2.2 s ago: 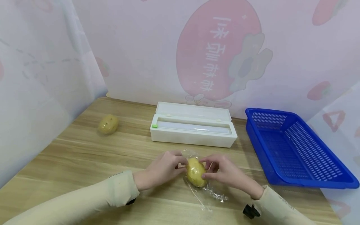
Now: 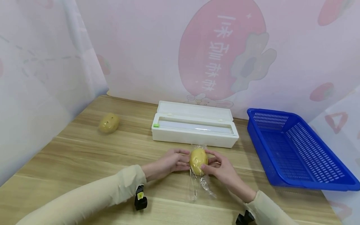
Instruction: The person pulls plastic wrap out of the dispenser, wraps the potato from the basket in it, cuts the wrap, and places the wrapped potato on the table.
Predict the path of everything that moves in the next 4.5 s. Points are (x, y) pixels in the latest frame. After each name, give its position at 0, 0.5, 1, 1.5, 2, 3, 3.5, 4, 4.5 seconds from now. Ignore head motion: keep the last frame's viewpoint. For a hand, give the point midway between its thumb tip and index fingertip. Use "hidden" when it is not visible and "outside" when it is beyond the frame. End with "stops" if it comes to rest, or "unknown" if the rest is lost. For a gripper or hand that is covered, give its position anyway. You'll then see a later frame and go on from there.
left hand: (183, 157) (185, 159) (181, 163) (188, 171) (192, 168) (191, 155) (194, 158) stops
right hand: (196, 158) (195, 157) (202, 161) (195, 175) (195, 168) (194, 159) (196, 157) (194, 158) (194, 154)

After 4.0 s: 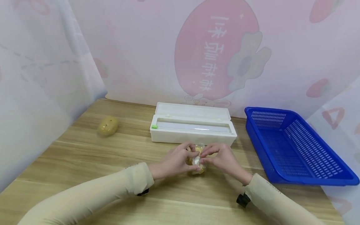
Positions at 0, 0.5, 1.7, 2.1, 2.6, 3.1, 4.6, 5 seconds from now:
left hand: (193, 160) (193, 159) (185, 155) (186, 159) (182, 163) (184, 168) (190, 163) (191, 161)

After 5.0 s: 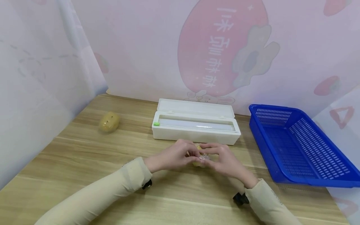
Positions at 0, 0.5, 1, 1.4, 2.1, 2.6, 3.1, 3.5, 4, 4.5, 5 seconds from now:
left hand: (193, 160) (191, 156) (191, 156) (191, 153) (192, 156) (191, 156) (191, 156) (187, 152) (187, 155) (189, 147) (187, 150)
right hand: (193, 155) (193, 154) (194, 156) (191, 156) (192, 157) (192, 158) (192, 155) (195, 153) (191, 162) (196, 147) (194, 149)

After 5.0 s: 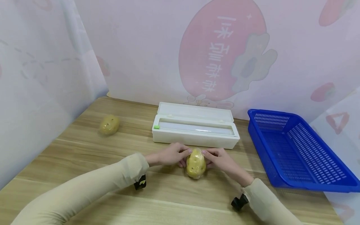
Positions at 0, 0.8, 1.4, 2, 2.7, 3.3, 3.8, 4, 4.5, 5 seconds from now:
yellow potato in plastic wrap: (196, 164) (195, 163) (196, 163) (197, 162) (197, 162) (197, 162) (197, 161) (197, 161) (196, 162) (172, 161)
left hand: (187, 153) (189, 161) (190, 163) (190, 162) (188, 166) (188, 166) (190, 161) (193, 162) (192, 160) (169, 159)
right hand: (193, 152) (191, 157) (188, 161) (188, 161) (188, 161) (188, 161) (191, 158) (193, 158) (197, 155) (199, 154)

